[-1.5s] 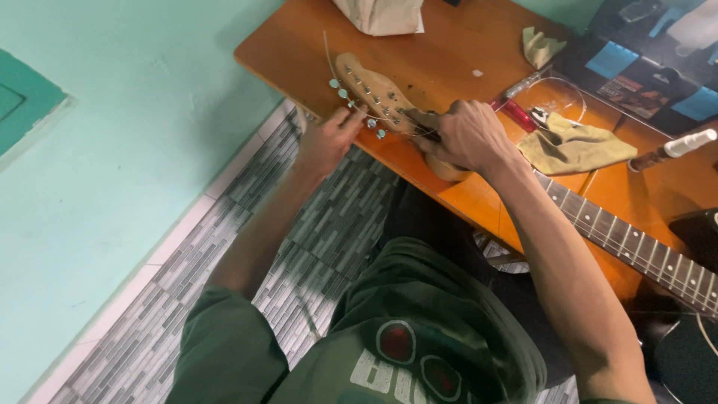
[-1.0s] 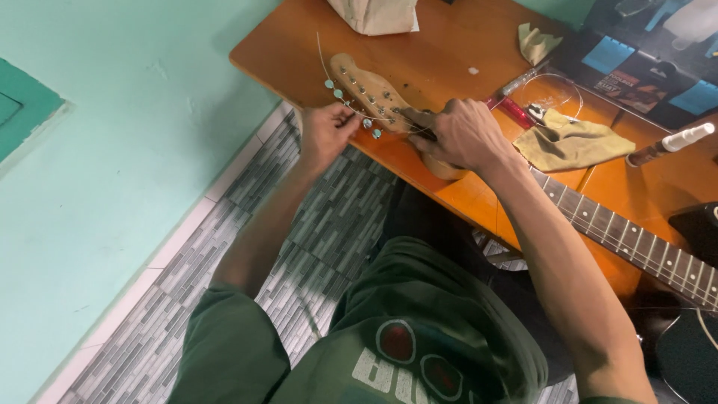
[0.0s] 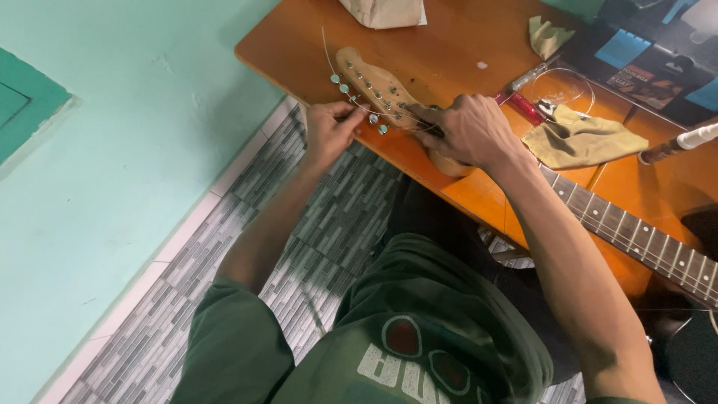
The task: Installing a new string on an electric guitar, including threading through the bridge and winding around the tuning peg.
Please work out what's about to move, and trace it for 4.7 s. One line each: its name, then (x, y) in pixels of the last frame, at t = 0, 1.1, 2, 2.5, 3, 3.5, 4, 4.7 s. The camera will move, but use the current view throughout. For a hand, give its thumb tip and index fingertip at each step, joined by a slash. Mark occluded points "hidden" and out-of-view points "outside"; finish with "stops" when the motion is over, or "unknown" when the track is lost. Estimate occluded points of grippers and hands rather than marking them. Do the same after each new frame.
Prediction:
left hand: (364, 110)/(362, 119) (363, 118)/(361, 105) (366, 116)/(361, 112) (362, 115)/(359, 103) (357, 105)/(359, 117) (354, 119)/(357, 109) (364, 113)/(360, 119) (361, 118)/(361, 108)

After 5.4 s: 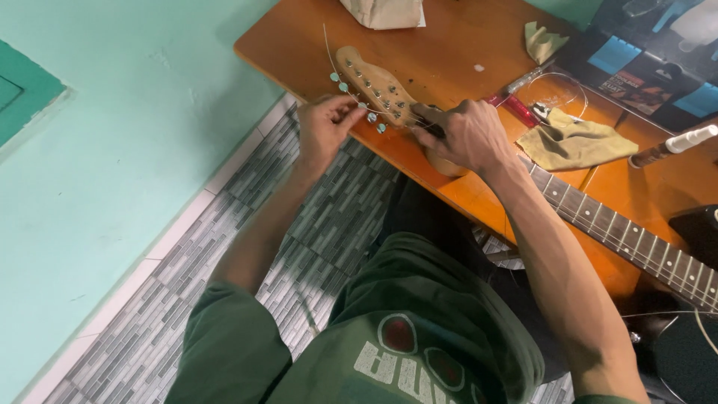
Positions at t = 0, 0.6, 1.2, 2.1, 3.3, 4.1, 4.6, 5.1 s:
left hand: (363, 112)/(358, 106) (361, 108)/(359, 114) (364, 118)/(365, 111) (363, 114)/(360, 106) (359, 116)/(358, 108) (357, 121)/(359, 107) (361, 102)/(358, 125) (364, 118)/(361, 111)

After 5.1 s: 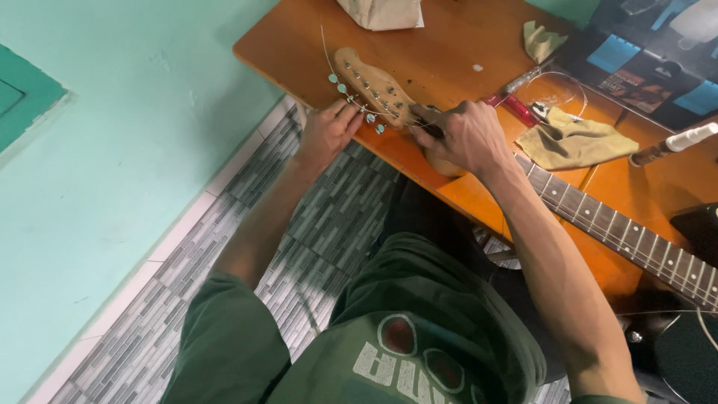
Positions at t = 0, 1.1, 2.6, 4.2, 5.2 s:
thin steel guitar string: (413, 113) (415, 113) (422, 115) (428, 47) (390, 39)
left hand: (362, 117)/(359, 110) (359, 106)/(360, 114) (358, 106)/(357, 114) (359, 71)/(360, 66) (360, 64)/(364, 61)
right hand: (416, 132)/(414, 114) (415, 130)/(413, 113) (433, 127)/(423, 118) unknown

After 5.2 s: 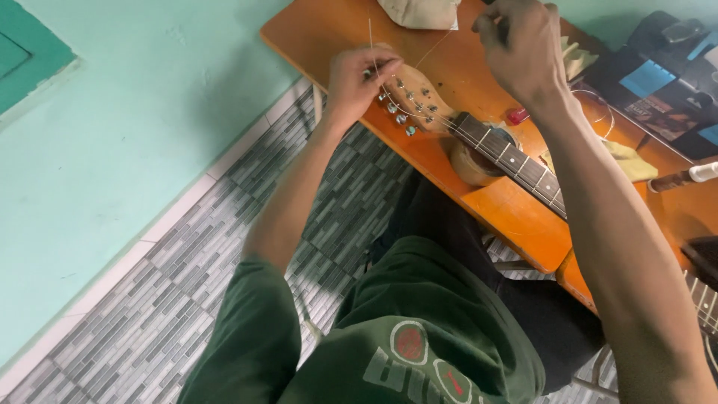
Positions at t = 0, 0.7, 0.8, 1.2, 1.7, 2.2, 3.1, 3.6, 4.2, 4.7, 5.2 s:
thin steel guitar string: (435, 46) (410, 66) (417, 58) (434, 45) (443, 91) (491, 86) (482, 84) (471, 103) (460, 110) (447, 112) (444, 104)
left hand: (399, 68)/(403, 65) (405, 92)/(418, 98) (398, 93)/(421, 92) (402, 81)/(401, 80) (410, 99)/(406, 88) (412, 90)/(410, 80) (379, 55)/(388, 56) (385, 54)/(390, 50) (386, 60)/(391, 56) (337, 39)/(335, 41) (331, 47)/(324, 34)
right hand: (493, 25)/(477, 31) (410, 63)/(399, 59) (423, 54)/(407, 43) (439, 38)/(422, 37) (459, 105)/(419, 99) (543, 86)/(523, 85) (503, 74)/(499, 74) (491, 106)/(495, 116) (484, 112)/(488, 126) (466, 107)/(475, 111) (453, 140)/(460, 132)

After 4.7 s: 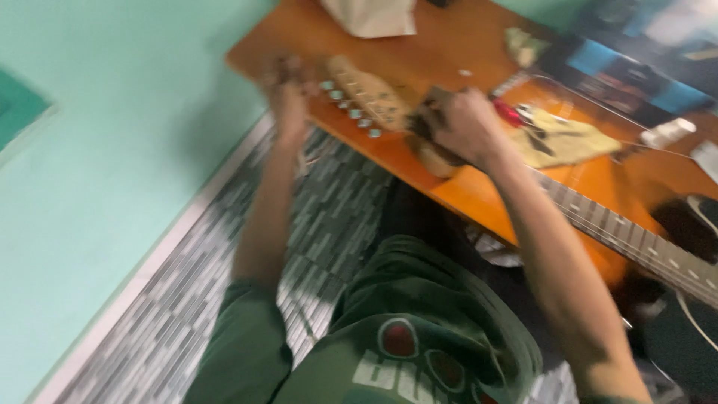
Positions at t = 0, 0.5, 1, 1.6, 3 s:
left hand: (295, 57)/(294, 59) (288, 65)/(280, 54) (328, 114)/(333, 110) (358, 124)/(356, 112) (359, 117)/(355, 119)
right hand: (424, 106)/(434, 108) (417, 139)/(423, 130) (419, 114)/(422, 108) (418, 115)/(414, 107) (420, 115)/(417, 112)

